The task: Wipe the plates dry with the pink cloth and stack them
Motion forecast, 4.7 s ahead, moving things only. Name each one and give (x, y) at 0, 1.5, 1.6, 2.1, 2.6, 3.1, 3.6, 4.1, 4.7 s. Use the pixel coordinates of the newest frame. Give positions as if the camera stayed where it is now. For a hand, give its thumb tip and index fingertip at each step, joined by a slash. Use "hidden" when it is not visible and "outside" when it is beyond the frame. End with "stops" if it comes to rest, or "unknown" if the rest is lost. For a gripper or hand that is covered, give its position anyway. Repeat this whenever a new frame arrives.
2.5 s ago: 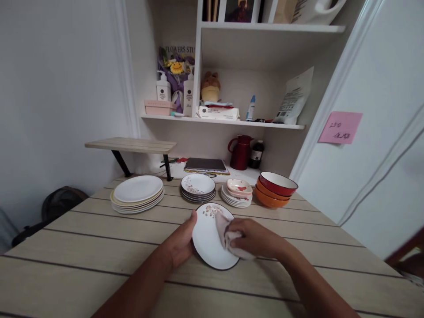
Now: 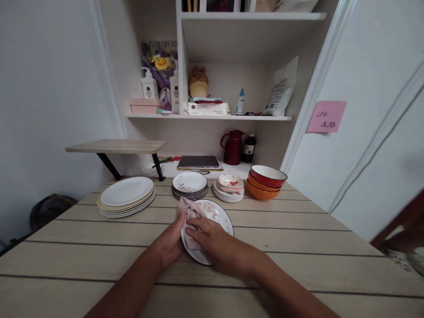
pink cloth: (191, 221) (204, 231) (198, 221) (216, 234) (209, 208) (195, 227) (219, 230) (205, 202) (193, 217)
right hand: (203, 253)/(184, 228) (207, 255)/(203, 245) (199, 240)/(196, 233) (222, 250)/(215, 242) (209, 222)/(207, 214) (196, 244)/(192, 234) (218, 243)/(217, 234) (202, 218)/(202, 207) (192, 237)/(190, 227)

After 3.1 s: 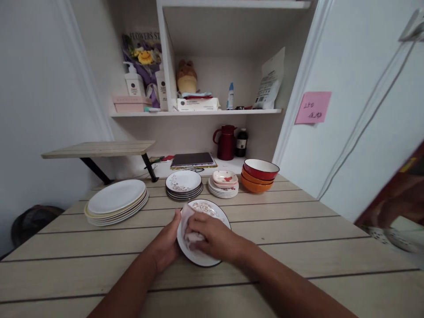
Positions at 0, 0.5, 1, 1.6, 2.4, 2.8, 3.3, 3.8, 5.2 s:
dark-rimmed floral plate: (204, 232) (203, 233) (203, 234) (204, 233) (188, 217) (194, 218) (209, 244) (194, 222) (165, 186)
pink cloth: (190, 228) (215, 229) (200, 201) (189, 218) (210, 209) (215, 209) (217, 211) (210, 202) (200, 223)
left hand: (186, 211)/(201, 213) (185, 211)/(199, 213) (186, 211)/(199, 211) (186, 211)/(201, 212) (179, 210)/(181, 204) (183, 212)/(187, 204) (194, 222)/(199, 214) (183, 212)/(184, 205) (154, 184)/(156, 186)
right hand: (193, 245)/(188, 236) (215, 242)/(214, 233) (198, 218)/(197, 207) (188, 239)/(186, 228) (206, 212)/(208, 201) (211, 209)/(214, 197) (223, 220)/(211, 197) (209, 213)/(207, 197) (209, 229)/(204, 223)

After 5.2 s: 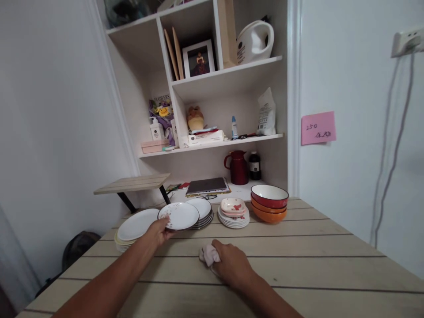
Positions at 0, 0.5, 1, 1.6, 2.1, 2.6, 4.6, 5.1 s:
dark-rimmed floral plate: (178, 216) (181, 213) (184, 211) (187, 210) (189, 209) stops
pink cloth: (209, 255) (208, 257) (207, 259) (208, 261) (208, 263) (211, 263) (219, 269) (219, 269)
right hand: (218, 263)/(213, 255) (219, 262)/(214, 254) (218, 263)/(214, 256) (217, 263)/(214, 256) (216, 263)/(214, 256) (218, 264)/(215, 257) (155, 224)/(158, 225) unknown

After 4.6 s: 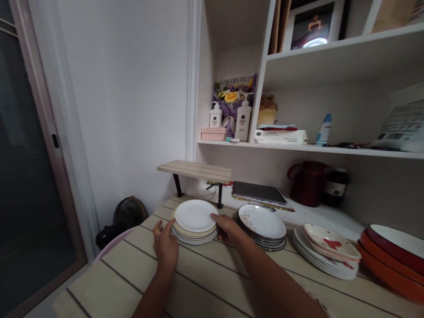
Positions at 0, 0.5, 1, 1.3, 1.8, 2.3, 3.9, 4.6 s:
pink cloth: (319, 305) (319, 305) (319, 305) (319, 305) (319, 305) (319, 305) (404, 272) (288, 278)
plain white plate: (196, 215) (203, 217) (210, 221) (228, 226) (331, 252) (329, 281) (317, 293) (314, 307)
left hand: (167, 238)/(173, 222) (171, 237)/(180, 224) (177, 236)/(190, 228) (169, 231)/(177, 222) (233, 229)/(238, 225) (261, 250)/(281, 245) (286, 276)/(280, 262) (295, 288)/(288, 275)

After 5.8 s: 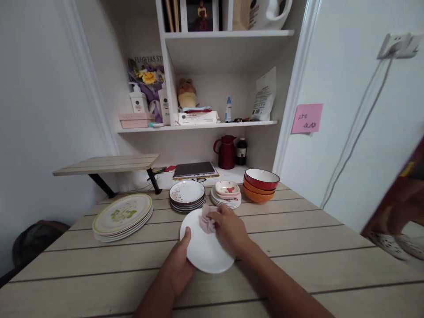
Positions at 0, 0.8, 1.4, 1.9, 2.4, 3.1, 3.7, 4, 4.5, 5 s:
pink cloth: (208, 220) (219, 240) (220, 233) (200, 222) (195, 246) (197, 253) (200, 223) (196, 256) (222, 222) (196, 262)
plain white plate: (208, 240) (208, 241) (208, 240) (209, 241) (211, 241) (211, 243) (215, 245) (213, 244) stops
left hand: (195, 229)/(204, 228) (186, 226)/(203, 224) (185, 227)/(201, 224) (187, 226)/(204, 223) (188, 225)/(207, 222) (187, 224)/(208, 224) (188, 225)/(208, 225) (183, 226)/(209, 226) (190, 226)/(207, 225) (183, 226)/(209, 227)
right hand: (215, 224)/(207, 218) (229, 241)/(218, 237) (231, 234)/(219, 228) (208, 226)/(196, 212) (209, 249)/(188, 236) (215, 253)/(192, 247) (199, 233)/(197, 216) (203, 270)/(194, 267) (227, 224)/(218, 218) (206, 273)/(187, 264)

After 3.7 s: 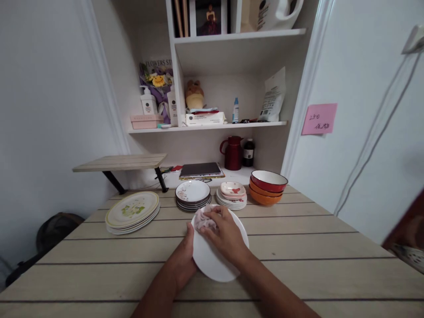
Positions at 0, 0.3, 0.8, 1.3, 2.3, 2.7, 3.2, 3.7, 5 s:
pink cloth: (205, 221) (200, 252) (227, 221) (200, 258) (198, 230) (225, 234) (206, 224) (218, 270) (219, 216)
plain white plate: (219, 244) (217, 242) (218, 241) (216, 241) (218, 242) (213, 237) (219, 246) stops
left hand: (194, 223)/(212, 224) (189, 223)/(213, 225) (195, 223)/(211, 224) (188, 223)/(214, 226) (190, 223)/(212, 223) (187, 224)/(208, 222) (194, 223)/(213, 226) (194, 224)/(216, 229) (201, 229)/(211, 227)
right hand: (203, 230)/(202, 214) (206, 266)/(198, 262) (231, 224)/(223, 217) (209, 269)/(191, 259) (207, 242)/(191, 225) (236, 240)/(223, 231) (216, 232)/(202, 217) (232, 275)/(207, 273) (226, 222)/(218, 211)

